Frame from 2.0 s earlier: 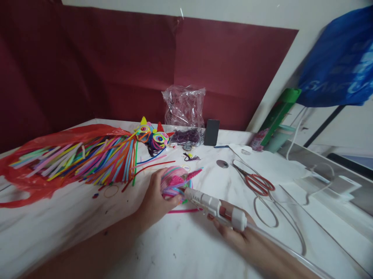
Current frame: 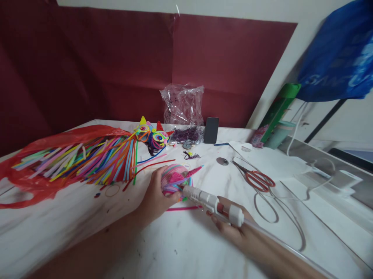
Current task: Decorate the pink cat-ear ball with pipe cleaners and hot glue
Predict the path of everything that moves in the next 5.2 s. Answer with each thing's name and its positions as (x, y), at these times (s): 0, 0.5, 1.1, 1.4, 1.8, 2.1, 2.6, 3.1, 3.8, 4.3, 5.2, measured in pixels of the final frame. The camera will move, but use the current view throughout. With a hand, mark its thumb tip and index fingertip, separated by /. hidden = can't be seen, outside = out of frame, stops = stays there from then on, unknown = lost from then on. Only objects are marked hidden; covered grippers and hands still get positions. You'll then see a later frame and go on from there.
right hand: (212, 216)/(214, 219) (213, 216)/(216, 220) (211, 217)/(224, 223) (212, 216)/(225, 223) (213, 215)/(225, 222) (214, 215)/(226, 222) (213, 215)/(225, 222) (214, 216)/(226, 221) (212, 217)/(223, 222) stops

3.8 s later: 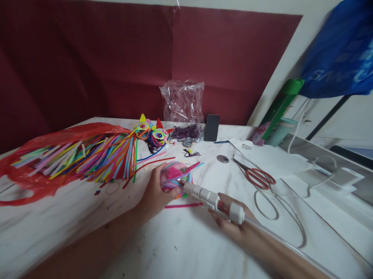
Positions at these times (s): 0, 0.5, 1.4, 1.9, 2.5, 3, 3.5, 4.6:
pink cat-ear ball: (175, 178) (174, 178) (176, 179) (175, 179) (175, 178) (176, 178) (176, 179) (161, 168)
white hot glue gun: (213, 201) (214, 200) (214, 200) (212, 201) (213, 200) (212, 201) (214, 201) (219, 170)
left hand: (178, 188)/(167, 165) (176, 186)/(166, 164) (179, 189)/(168, 165) (179, 190)/(169, 166) (178, 188)/(167, 165) (179, 189)/(168, 165) (178, 188)/(168, 165) (164, 169)/(153, 158)
right hand: (212, 214)/(222, 219) (212, 212)/(221, 219) (212, 213)/(221, 219) (211, 213)/(221, 219) (212, 211)/(220, 218) (213, 214)/(221, 220) (213, 213)/(220, 220) (223, 168)/(227, 177)

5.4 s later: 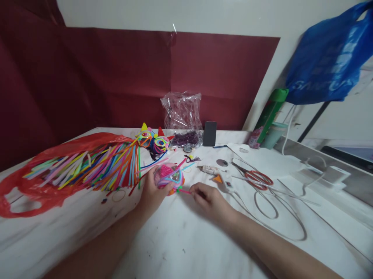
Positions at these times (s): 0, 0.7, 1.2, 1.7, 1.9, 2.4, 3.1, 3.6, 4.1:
pink cat-ear ball: (169, 178) (179, 185) (179, 185) (179, 185) (179, 186) stops
left hand: (171, 182)/(160, 167) (180, 194)/(172, 171) (180, 194)/(173, 172) (181, 195)/(173, 171) (182, 195)/(174, 172) (182, 195)/(175, 172) (183, 195)/(176, 172) (183, 195)/(176, 172) (181, 190)/(177, 172)

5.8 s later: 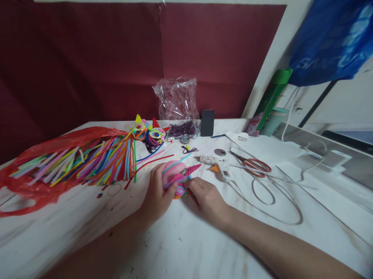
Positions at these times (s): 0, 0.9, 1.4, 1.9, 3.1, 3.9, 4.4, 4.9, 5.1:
pink cat-ear ball: (176, 178) (172, 176) (172, 176) (173, 178) (172, 184) (176, 186) (174, 183) (176, 186) (176, 187)
pink pipe cleaner: (185, 184) (187, 183) (182, 184) (183, 184) (189, 185) (185, 190) (194, 189) (200, 194) (201, 186)
left hand: (173, 181)/(168, 164) (173, 177)/(162, 163) (171, 177)/(162, 163) (171, 178)/(166, 167) (170, 174)/(172, 166) (177, 182)/(174, 170) (171, 175)/(169, 166) (175, 182)/(173, 169) (176, 183)/(173, 171)
right hand: (189, 189)/(187, 196) (188, 188)/(185, 186) (187, 188)/(181, 187) (188, 188)/(182, 188) (197, 169)/(194, 175) (187, 195)/(181, 196) (192, 176)/(193, 179) (185, 191)/(186, 194) (185, 187)/(187, 191)

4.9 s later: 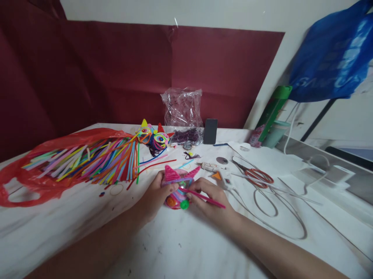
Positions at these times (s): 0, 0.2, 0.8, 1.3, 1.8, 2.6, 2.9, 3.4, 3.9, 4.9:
pink cat-ear ball: (178, 189) (179, 190) (178, 187) (176, 185) (179, 187) (178, 186) (179, 186) (178, 185) (171, 181) (158, 168)
pink pipe cleaner: (202, 198) (203, 189) (199, 183) (198, 182) (196, 179) (198, 181) (198, 180) (199, 181) (191, 178) (170, 157)
left hand: (178, 184)/(176, 172) (179, 185)/(176, 174) (178, 182)/(175, 170) (176, 180)/(173, 169) (180, 184)/(174, 172) (179, 183)/(171, 170) (176, 179)/(173, 169) (180, 184)/(171, 169) (174, 177)/(168, 169) (155, 163)/(150, 163)
right hand: (188, 193)/(189, 196) (188, 189)/(190, 194) (188, 186)/(201, 196) (188, 184)/(198, 198) (189, 181)/(199, 195) (187, 184)/(196, 195) (187, 183)/(197, 194) (187, 183)/(196, 195) (184, 187)/(194, 195) (218, 177)/(226, 183)

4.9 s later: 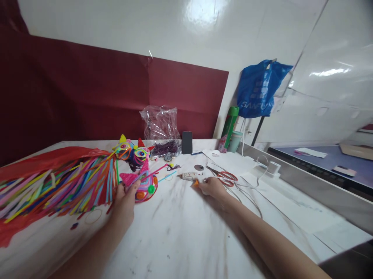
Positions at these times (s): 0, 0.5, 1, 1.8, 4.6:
pink cat-ear ball: (142, 184) (145, 185) (148, 186) (152, 190) (153, 191)
white hot glue gun: (194, 178) (208, 169) (202, 181) (187, 200) (186, 200)
pink pipe cleaner: (153, 172) (157, 174) (162, 177) (169, 185) (170, 185)
right hand: (198, 185)/(204, 189) (204, 179)/(203, 183) (200, 186)/(194, 191) (192, 212)/(193, 218) (191, 211)/(191, 217)

